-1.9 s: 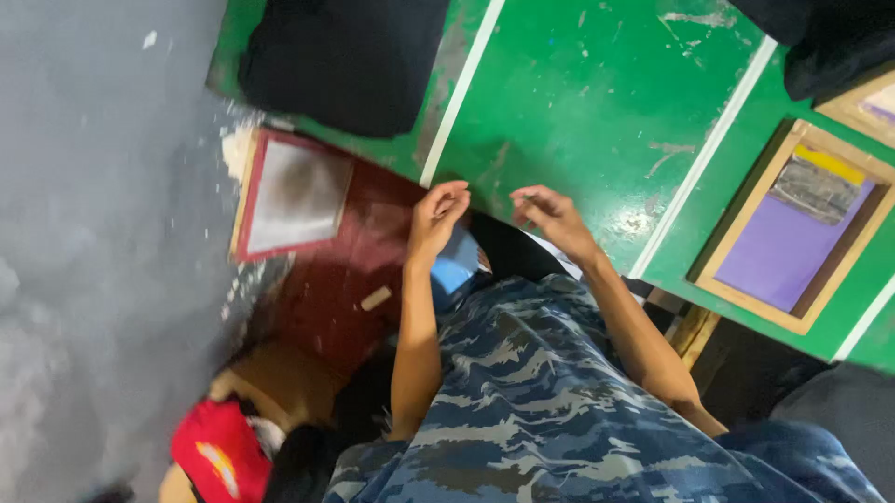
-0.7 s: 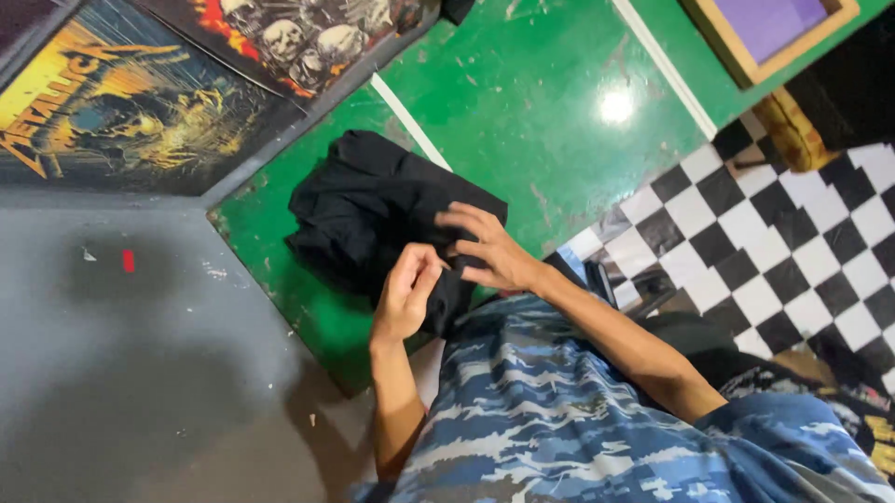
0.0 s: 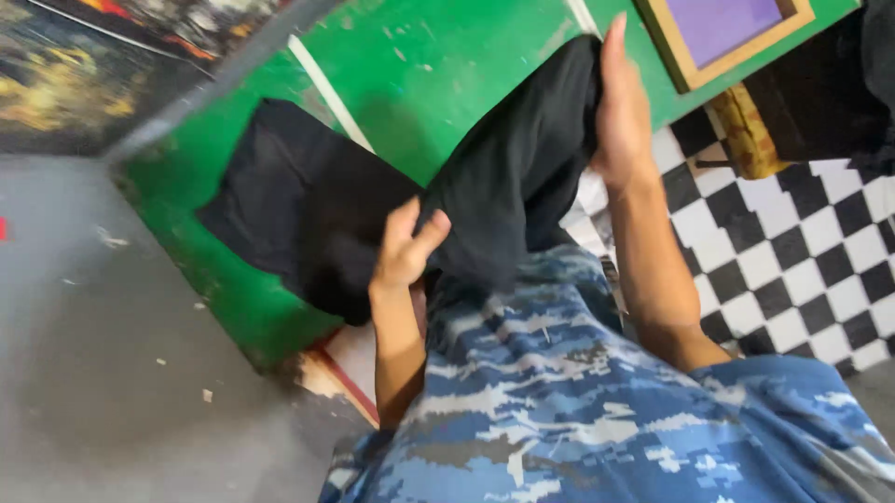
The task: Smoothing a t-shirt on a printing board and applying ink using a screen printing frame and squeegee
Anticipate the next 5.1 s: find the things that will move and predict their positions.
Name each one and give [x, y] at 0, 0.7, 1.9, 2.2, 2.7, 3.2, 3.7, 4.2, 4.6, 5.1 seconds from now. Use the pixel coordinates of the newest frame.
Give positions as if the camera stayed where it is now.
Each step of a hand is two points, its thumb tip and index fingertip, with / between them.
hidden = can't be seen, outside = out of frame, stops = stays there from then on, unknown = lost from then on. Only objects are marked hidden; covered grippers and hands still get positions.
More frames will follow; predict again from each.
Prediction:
black t-shirt: [517, 161] outside outside outside outside outside [594, 59] [601, 46] [633, 16] outside
left hand: [443, 214]/[452, 202] [664, 73]/outside [608, 43]/outside [613, 40]/[604, 48] outside unknown
right hand: [619, 21]/[590, 68] outside [685, 8]/[653, 36] [730, 0]/[719, 19] unknown

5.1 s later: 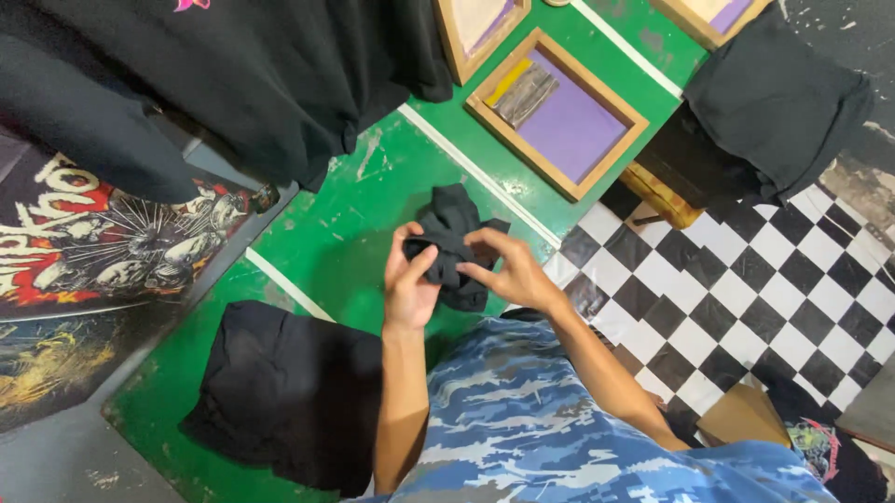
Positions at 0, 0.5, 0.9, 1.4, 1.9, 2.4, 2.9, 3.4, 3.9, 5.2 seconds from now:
black t-shirt: [454, 249] [456, 225] [476, 204] [465, 169] [480, 203] [480, 214] [470, 212] [509, 190] [475, 217] [471, 234]
left hand: [431, 247]/[416, 228] [374, 192]/[392, 167] [460, 196]/[443, 206] [392, 110]/[404, 119] [416, 164]/[420, 156] [486, 193]/[479, 178] [414, 147]/[424, 153] [468, 214]/[455, 120] [437, 198]/[437, 183] [451, 191]/[435, 182]
right hand: [463, 265]/[463, 239] [473, 204]/[456, 155] [480, 193]/[468, 176] [575, 101]/[569, 84] [542, 158]/[535, 141] [497, 168]/[489, 141] [492, 231]/[499, 218] [637, 173]/[555, 116] [546, 201]/[534, 204] [469, 200]/[467, 186]

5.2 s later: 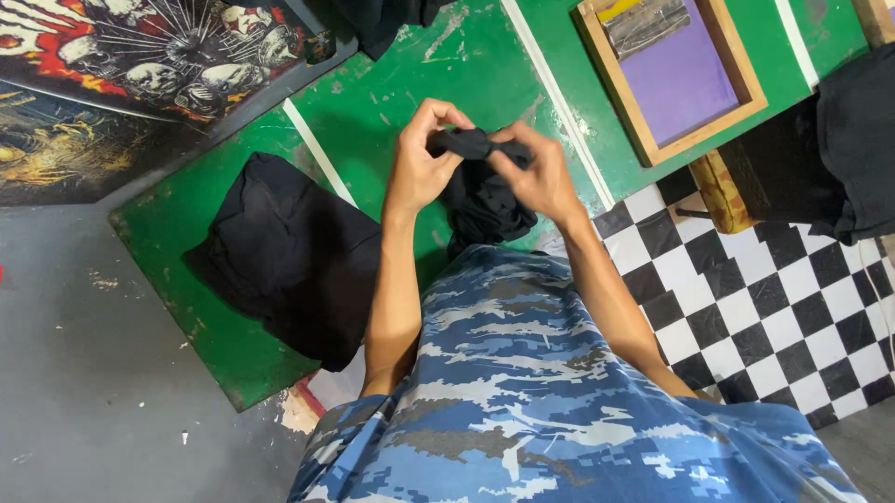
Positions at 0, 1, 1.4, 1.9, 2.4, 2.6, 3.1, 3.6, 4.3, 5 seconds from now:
black t-shirt: [482, 193] [501, 164] [513, 137] [510, 140] [514, 146] [499, 172] [496, 168] [481, 182] [480, 168] [485, 169]
left hand: [473, 141]/[459, 128] [459, 159]/[428, 103] [478, 119]/[417, 49] [468, 125]/[415, 54] [472, 136]/[437, 61] [452, 139]/[423, 84] [447, 129]/[455, 108] [489, 147]/[480, 124] [459, 141]/[460, 111] [467, 129]/[476, 117]
right hand: [490, 156]/[492, 141] [567, 113]/[526, 115] [575, 115]/[530, 104] [576, 121]/[543, 104] [546, 103]/[528, 92] [576, 182]/[569, 189] [546, 161]/[548, 108] [506, 149]/[488, 132] [497, 167]/[503, 113] [492, 158]/[500, 109]

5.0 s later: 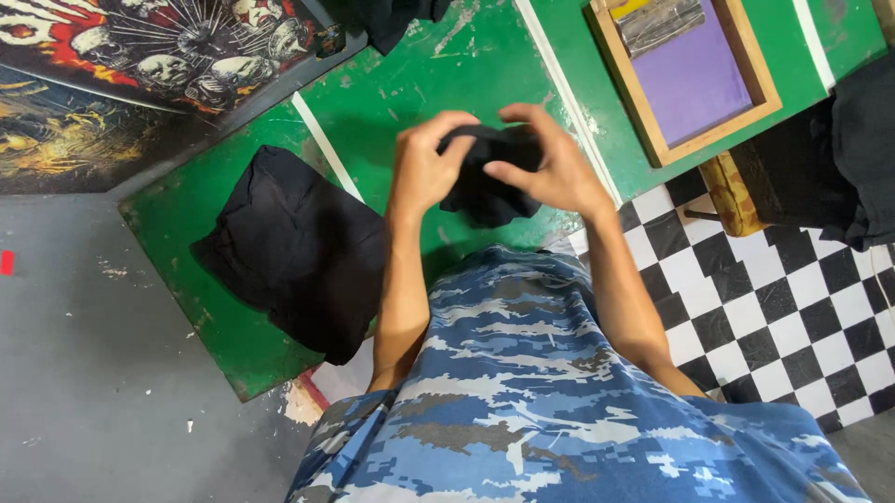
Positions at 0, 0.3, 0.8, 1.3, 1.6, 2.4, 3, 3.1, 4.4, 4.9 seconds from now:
black t-shirt: [487, 175] [486, 174] [496, 177] [492, 179] [496, 177] [498, 178] [498, 180] [497, 176] [496, 177] [506, 174]
left hand: [468, 135]/[477, 124] [478, 147]/[480, 139] [486, 151]/[484, 153] [481, 174]/[479, 176] [489, 184]/[485, 188] [493, 195]/[487, 179] [490, 185]/[483, 181] [487, 179]/[479, 176] [482, 199]/[476, 213] [493, 194]/[486, 207]
right hand: [494, 164]/[501, 115] [507, 145]/[500, 142] [481, 170]/[495, 177] [504, 173]/[498, 159] [496, 194]/[502, 194] [511, 158]/[512, 147] [507, 185]/[506, 177] [503, 177]/[511, 173] [528, 179]/[526, 176] [511, 209]/[500, 167]

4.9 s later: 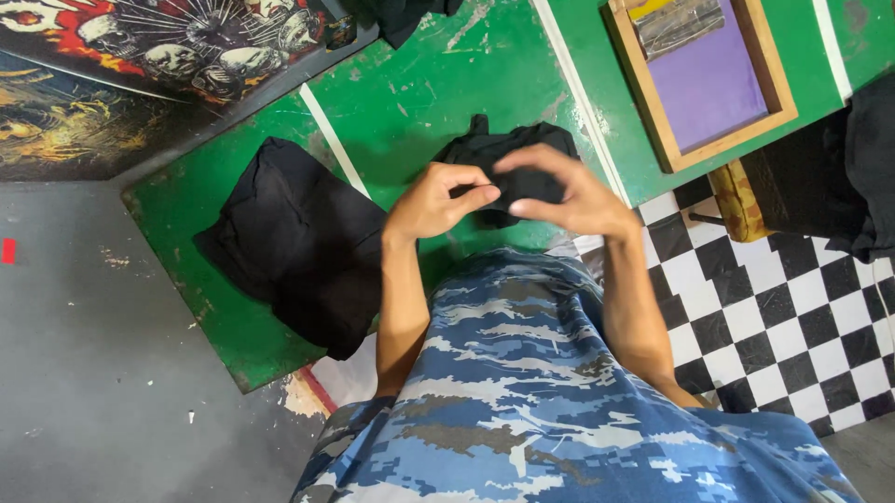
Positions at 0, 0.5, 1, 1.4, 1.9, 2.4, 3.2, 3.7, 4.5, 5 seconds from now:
black t-shirt: [510, 170] [532, 172] [524, 174] [525, 178] [505, 185] [527, 185] [508, 172] [544, 152] [509, 164] [521, 162]
left hand: [496, 191]/[489, 203] [467, 188]/[468, 194] [489, 198]/[492, 191] [461, 191]/[452, 197] [500, 210]/[502, 212] [441, 185]/[437, 198] [423, 91]/[406, 94] [516, 192]/[512, 134] [480, 107]/[479, 127] [503, 181]/[505, 142]
right hand: [514, 207]/[504, 164] [649, 132]/[642, 140] [497, 204]/[494, 186] [619, 130]/[608, 128] [508, 212]/[501, 159] [615, 143]/[620, 132] [531, 233]/[553, 210] [660, 123]/[595, 94] [538, 203]/[532, 140] [554, 141]/[537, 134]

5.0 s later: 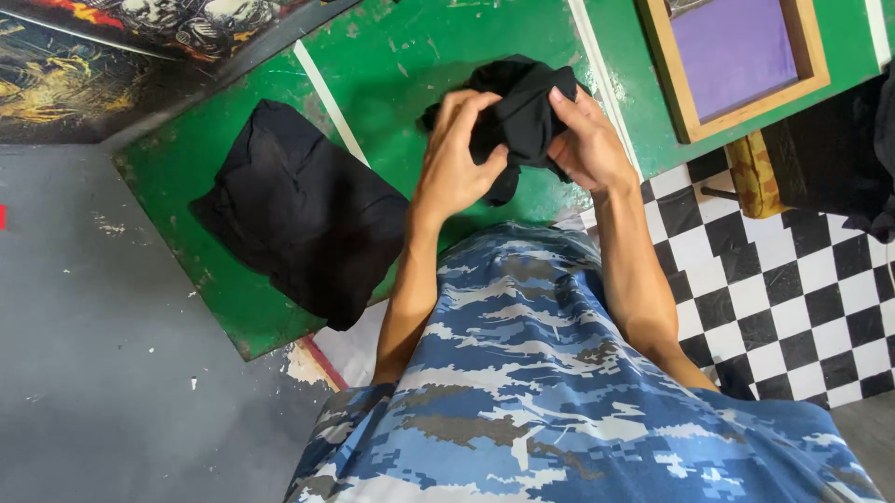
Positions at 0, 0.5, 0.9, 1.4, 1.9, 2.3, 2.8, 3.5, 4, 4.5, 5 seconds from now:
black t-shirt: [515, 123] [503, 122] [500, 129] [512, 106] [497, 112] [509, 104] [502, 104] [509, 108] [517, 105] [511, 122] [513, 121]
left hand: [495, 145]/[496, 100] [428, 119]/[431, 106] [467, 122]/[474, 102] [431, 100]/[443, 78] [433, 133]/[439, 102] [456, 118]/[451, 127] [436, 133]/[427, 59] [457, 119]/[428, 140] [451, 138]/[444, 131] [432, 130]/[435, 124] [418, 139]/[425, 159]
right hand: [553, 97]/[534, 89] [588, 83]/[599, 83] [502, 107]/[495, 103] [599, 92]/[595, 64] [572, 83]/[558, 69] [479, 129]/[485, 113] [526, 112]/[534, 114] [489, 161]/[470, 145] [503, 135]/[492, 124] [556, 103]/[539, 93] [567, 117]/[568, 138]

